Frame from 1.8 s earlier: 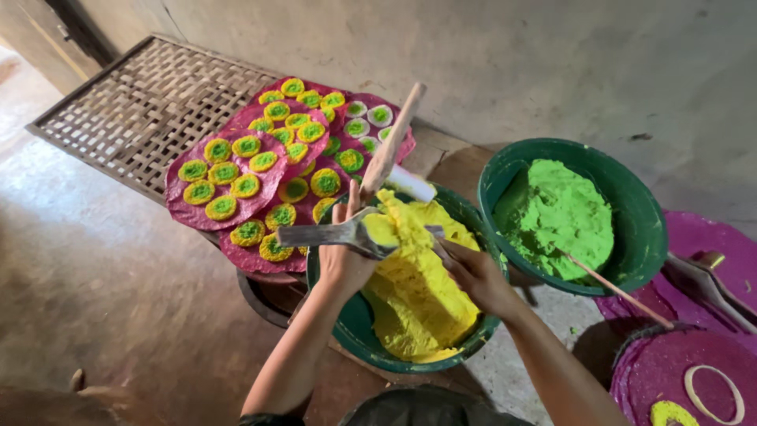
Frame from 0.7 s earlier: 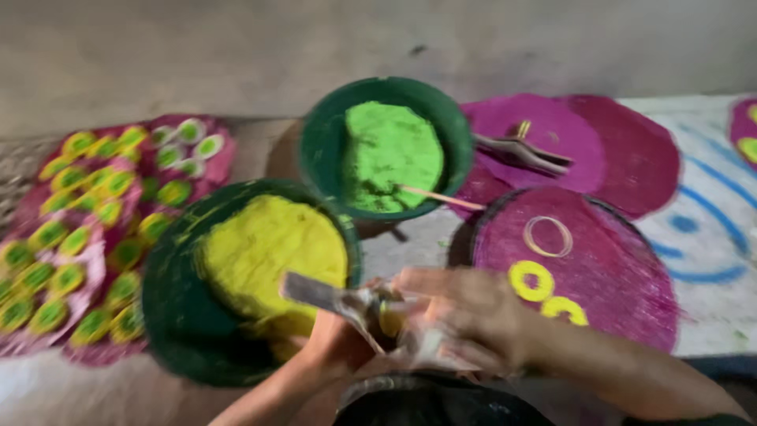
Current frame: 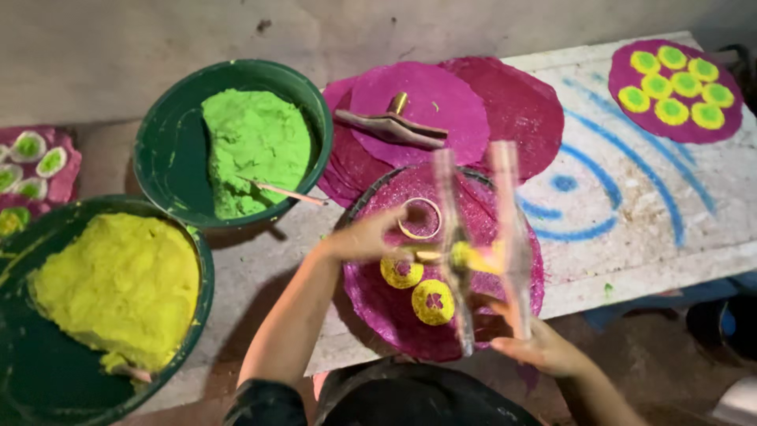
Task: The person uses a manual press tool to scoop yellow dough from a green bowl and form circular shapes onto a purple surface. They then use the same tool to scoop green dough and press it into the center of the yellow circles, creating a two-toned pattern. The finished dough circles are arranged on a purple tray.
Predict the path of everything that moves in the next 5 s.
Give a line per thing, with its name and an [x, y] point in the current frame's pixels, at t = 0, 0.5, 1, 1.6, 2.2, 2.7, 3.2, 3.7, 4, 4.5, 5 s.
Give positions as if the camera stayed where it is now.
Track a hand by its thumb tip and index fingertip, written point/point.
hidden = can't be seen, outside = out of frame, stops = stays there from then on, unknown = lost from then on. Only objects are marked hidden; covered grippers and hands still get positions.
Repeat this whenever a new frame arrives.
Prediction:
wooden dough press with brass nozzle: [479, 254] [522, 249] [547, 250] [528, 246] [524, 244] [514, 237] [519, 236] [460, 249] [440, 261] [417, 237] [425, 235]
pale pink ring mold: [419, 218] [419, 218] [378, 143] [390, 178] [387, 242] [395, 258] stops
long spatula with thin dark tip: [284, 192] [284, 192] [284, 192] [284, 192] [284, 192] [284, 192] [304, 185] [226, 206] stops
left hand: [405, 253]/[417, 215] [350, 245]/[338, 224] [376, 182]/[374, 178] [379, 213]/[388, 210] [386, 270]/[388, 264] [370, 266]/[366, 247] [368, 226]/[347, 180] [319, 201]/[348, 182] [340, 213]/[376, 172] [313, 198]/[332, 187] [342, 189]/[355, 187]
right hand: [498, 346]/[496, 295] [508, 335]/[505, 276] [514, 326]/[529, 281] [501, 322]/[515, 279] [498, 321]/[510, 272] [494, 314]/[499, 265] [503, 314]/[507, 264] [503, 296]/[462, 288] [499, 270]/[466, 296] [464, 239]/[460, 264] [460, 238]/[470, 273]

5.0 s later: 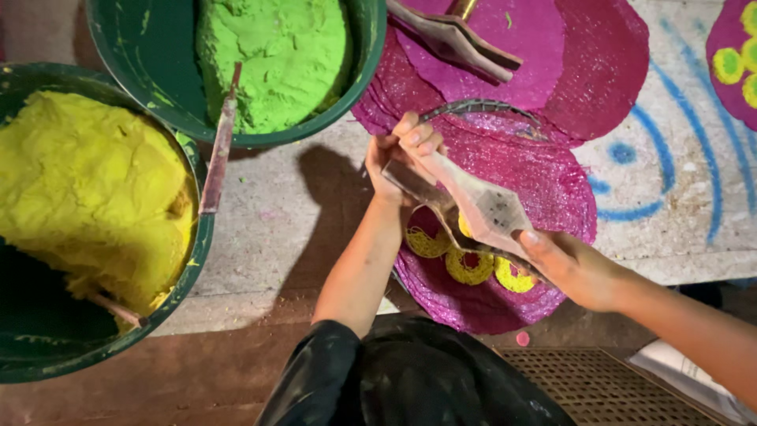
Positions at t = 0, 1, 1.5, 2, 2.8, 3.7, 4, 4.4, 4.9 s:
wooden dough press with brass nozzle: [479, 217] [600, 214] [597, 223] [494, 201] [471, 158] [598, 174] [630, 204] [625, 213] [503, 147]
pale pink ring mold: [427, 232] [431, 232] [435, 186] [434, 185] [434, 184] [435, 184] [448, 166] [473, 156] [473, 164]
left hand: [383, 132]/[400, 133] [430, 265]/[434, 191] [433, 220]/[434, 146] [385, 99]/[451, 93] [385, 76]/[402, 87] [445, 210]/[427, 146] [455, 193]/[431, 119] [476, 187]/[472, 106] [412, 50]/[441, 77]
right hand: [524, 232]/[514, 262] [672, 265]/[580, 258] [657, 276]/[567, 252] [536, 212]/[513, 251] [509, 170]/[510, 204] [651, 223]/[583, 228] [675, 261]/[595, 242] [668, 268]/[591, 256] [546, 159]/[542, 202]

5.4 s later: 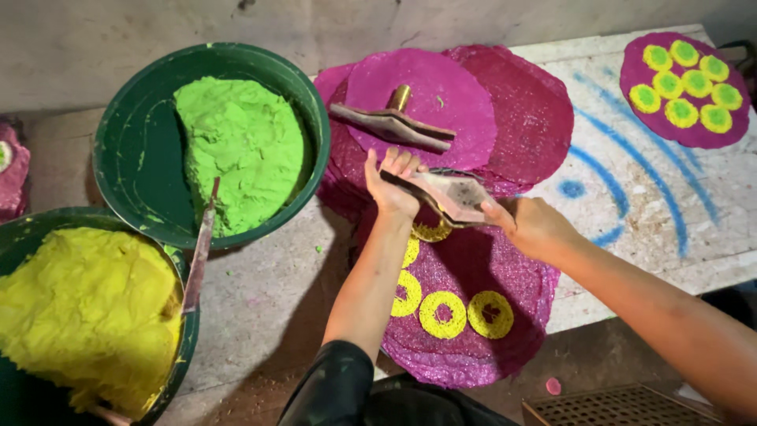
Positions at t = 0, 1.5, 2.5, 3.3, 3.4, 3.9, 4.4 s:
wooden dough press with brass nozzle: [450, 198] [564, 262] [579, 283] [437, 352] outside outside outside
pale pink ring mold: [429, 221] hidden [448, 245] [428, 259] stops
left hand: [371, 151]/[388, 166] [410, 223]/[406, 223] [454, 280]/[438, 218] [434, 386]/[445, 329] outside/[448, 413] outside outside
right hand: [484, 206]/[495, 224] [594, 306]/[544, 310] [605, 325]/[555, 324] [471, 390]/[480, 353] outside/[471, 403] outside outside

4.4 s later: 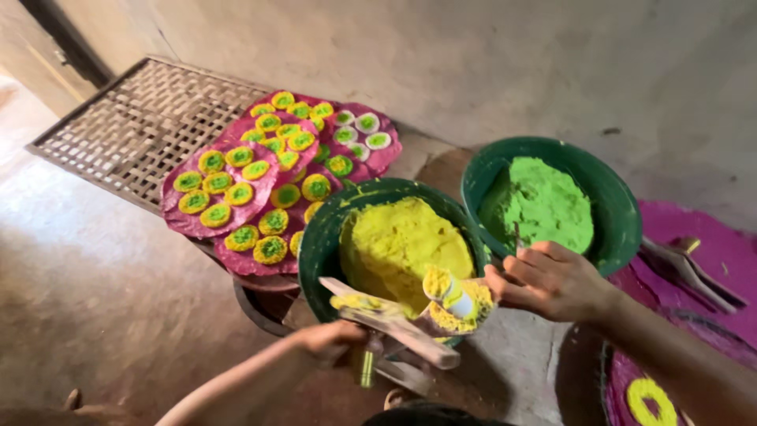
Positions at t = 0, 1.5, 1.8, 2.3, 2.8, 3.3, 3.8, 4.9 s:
wooden dough press with brass nozzle: [408, 322] [380, 287] [379, 285] [380, 288] [300, 243] [300, 247] [301, 243] [372, 264]
dough-coated wooden-handled spatula: [414, 342] [414, 342] [414, 342] [414, 342] [382, 314] [363, 238] [376, 290] [401, 273]
left hand: [367, 335]/[394, 328] [376, 324]/[383, 300] [378, 323]/[381, 296] [379, 325]/[380, 300] [319, 257]/[301, 242] [320, 254]/[305, 242] [321, 252]/[301, 242] [380, 287]/[373, 259]
right hand: [506, 288]/[492, 277] [478, 279]/[431, 280] [477, 286]/[429, 288] [479, 277]/[426, 279] [393, 326]/[407, 314] [378, 246]/[379, 244] [394, 297]/[396, 298] [435, 280]/[419, 271]

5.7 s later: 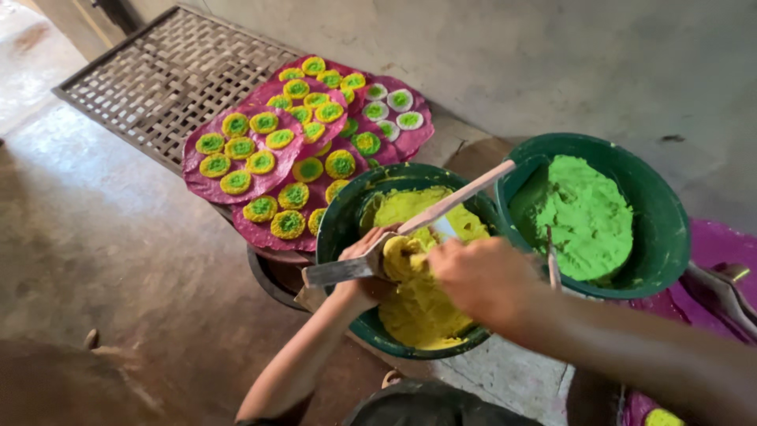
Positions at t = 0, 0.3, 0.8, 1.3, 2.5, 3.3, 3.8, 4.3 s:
wooden dough press with brass nozzle: [396, 250] [369, 231] [371, 218] [370, 206] outside outside outside outside
dough-coated wooden-handled spatula: [420, 260] [459, 253] [424, 277] [440, 298] [428, 339] stops
left hand: [406, 272]/[403, 231] [397, 261]/[385, 225] [390, 240]/[375, 212] [374, 217]/[361, 191] outside outside outside outside
right hand: [451, 269]/[452, 263] [514, 276]/[491, 260] [455, 292]/[447, 270] [452, 313]/[443, 296] outside outside outside outside

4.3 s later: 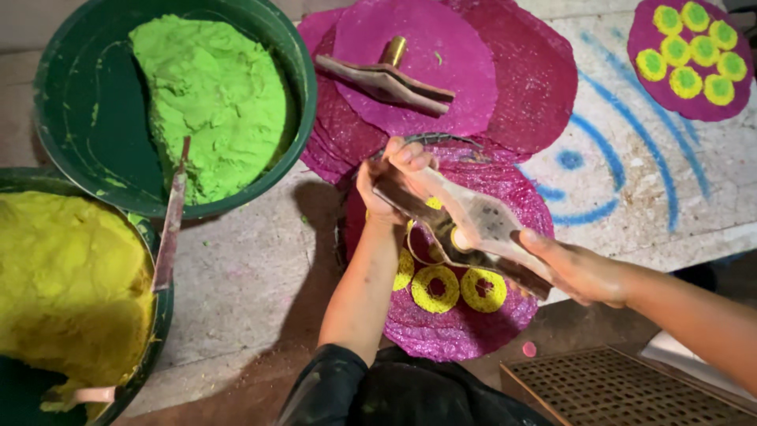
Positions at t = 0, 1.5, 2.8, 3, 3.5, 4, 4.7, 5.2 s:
wooden dough press with brass nozzle: [471, 227] [538, 234] [546, 299] [534, 287] [506, 253] [506, 236] [633, 259] [635, 272]
pale pink ring mold: [429, 241] [426, 236] [494, 270] [495, 270] [495, 270] [495, 270] [498, 271] [501, 215]
left hand: [364, 164]/[389, 155] [440, 232]/[418, 192] [504, 252]/[504, 207] [457, 192]/[505, 201] [426, 174]/[442, 185] [439, 154]/[453, 165] [472, 287]/[491, 222] [483, 237]/[491, 167]
right hand: [529, 235]/[511, 258] [603, 264]/[547, 284] [599, 335]/[537, 330] [571, 300]/[542, 333] [545, 269]/[545, 314] [542, 257]/[531, 279] [692, 310]/[616, 294] [681, 327]/[610, 307]

